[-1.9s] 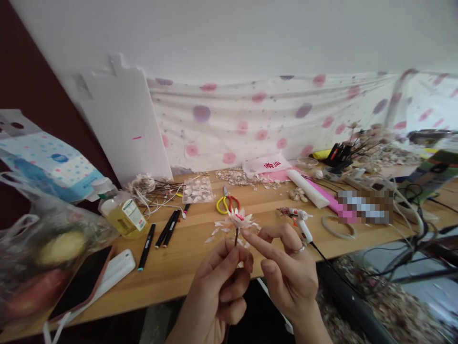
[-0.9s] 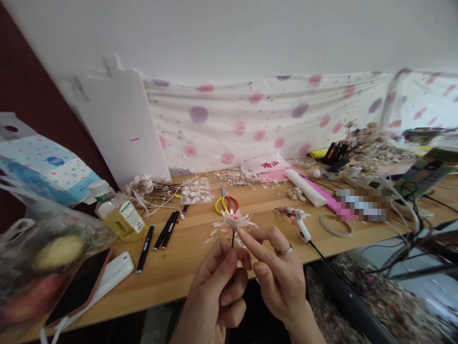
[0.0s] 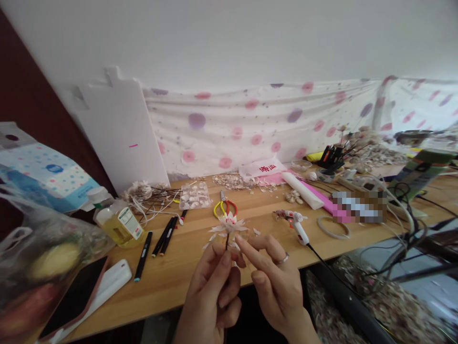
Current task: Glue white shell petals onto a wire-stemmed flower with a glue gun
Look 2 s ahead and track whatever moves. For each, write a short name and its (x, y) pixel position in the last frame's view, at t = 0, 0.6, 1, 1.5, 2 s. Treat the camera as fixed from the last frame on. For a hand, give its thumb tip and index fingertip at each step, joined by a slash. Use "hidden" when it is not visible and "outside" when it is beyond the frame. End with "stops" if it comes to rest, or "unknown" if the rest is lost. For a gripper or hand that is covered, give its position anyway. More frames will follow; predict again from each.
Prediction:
left hand: (236, 252)/(235, 259) (236, 252)/(238, 257) (234, 247)/(237, 247) (234, 244)/(235, 259) (229, 252)/(237, 253)
right hand: (256, 273)/(236, 235) (251, 270)/(233, 236) (244, 266)/(229, 233) (240, 242)/(234, 238) (233, 249)/(233, 268)

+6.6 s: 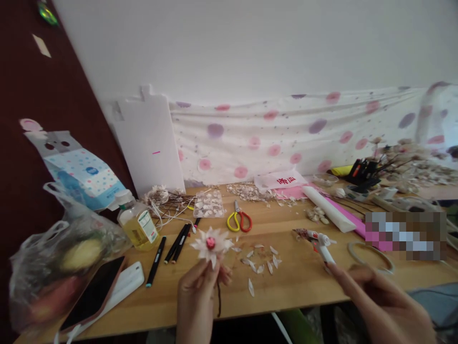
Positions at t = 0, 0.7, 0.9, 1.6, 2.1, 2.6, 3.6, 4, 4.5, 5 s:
white shell flower on wire stem: (212, 246) (213, 217) (221, 223) (237, 236) (237, 238) (237, 237) (211, 223) (206, 226) (206, 231) (205, 236)
white and red patterned glue gun: (318, 242) (309, 240) (323, 252) (289, 289) (291, 292) (290, 291) (317, 241) (319, 244) stops
left hand: (218, 260)/(221, 264) (218, 242)/(219, 241) (229, 244)/(228, 248) (243, 263)/(249, 268) (244, 264)/(251, 272) (243, 264)/(248, 271) (214, 240)/(216, 242) (210, 242)/(209, 245) unknown

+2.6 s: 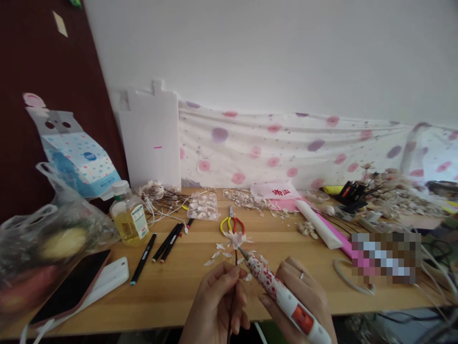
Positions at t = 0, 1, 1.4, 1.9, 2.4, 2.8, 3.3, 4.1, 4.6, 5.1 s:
white shell flower on wire stem: (236, 241) (207, 224) (200, 227) (199, 232) (198, 237) (196, 241) (199, 239) (199, 230) (217, 226) (226, 233)
white and red patterned glue gun: (285, 298) (306, 253) (307, 256) stops
left hand: (242, 267)/(243, 275) (209, 242)/(210, 244) (203, 243)/(201, 247) unknown
right hand: (259, 286)/(275, 299) (298, 257)/(306, 264) (301, 264)/(307, 269) (268, 262)/(273, 277) (260, 260)/(263, 269) (245, 262)/(246, 264) (244, 263)/(243, 269) (248, 268)/(240, 271) (246, 249)/(240, 249) (244, 245)/(242, 249)

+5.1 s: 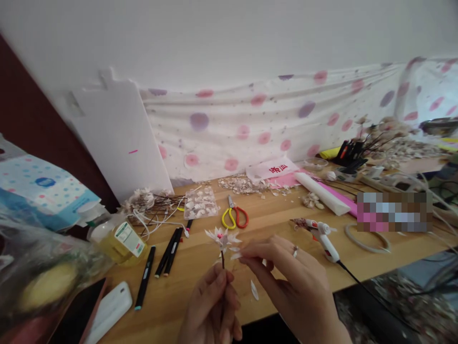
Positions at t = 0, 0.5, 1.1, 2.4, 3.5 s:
white shell flower on wire stem: (222, 240) (232, 242) (238, 241) (239, 243) (242, 245)
white shell petal: (236, 256) (241, 250) (246, 249) hidden hidden
left hand: (224, 275)/(232, 277) (236, 277)/(243, 283) (244, 277)/(248, 284) (244, 281)/(251, 287) (246, 279)/(250, 290)
right hand: (246, 253)/(243, 258) (251, 253)/(244, 255) (255, 248)/(249, 253) (260, 278)/(242, 250) (271, 290)/(249, 253)

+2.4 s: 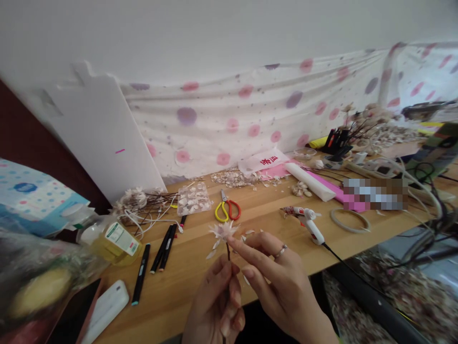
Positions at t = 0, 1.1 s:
right hand: (243, 263)/(227, 239) (252, 273)/(232, 241)

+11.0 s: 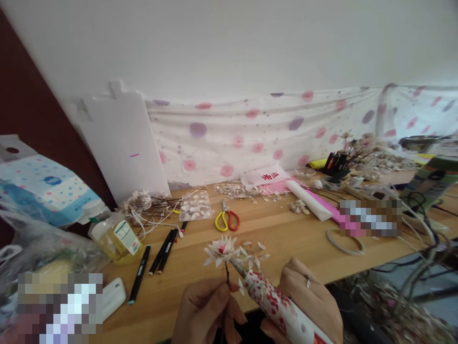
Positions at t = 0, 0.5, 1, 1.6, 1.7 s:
white shell flower on wire stem: (223, 252) (222, 253) (224, 251) (219, 244) (217, 239)
white and red patterned glue gun: (279, 306) (280, 308) (284, 275) (286, 254) (298, 240)
left hand: (226, 285)/(237, 288) (227, 284)/(237, 289) (229, 285)/(238, 291) (223, 271)/(228, 277) (221, 264)/(226, 269)

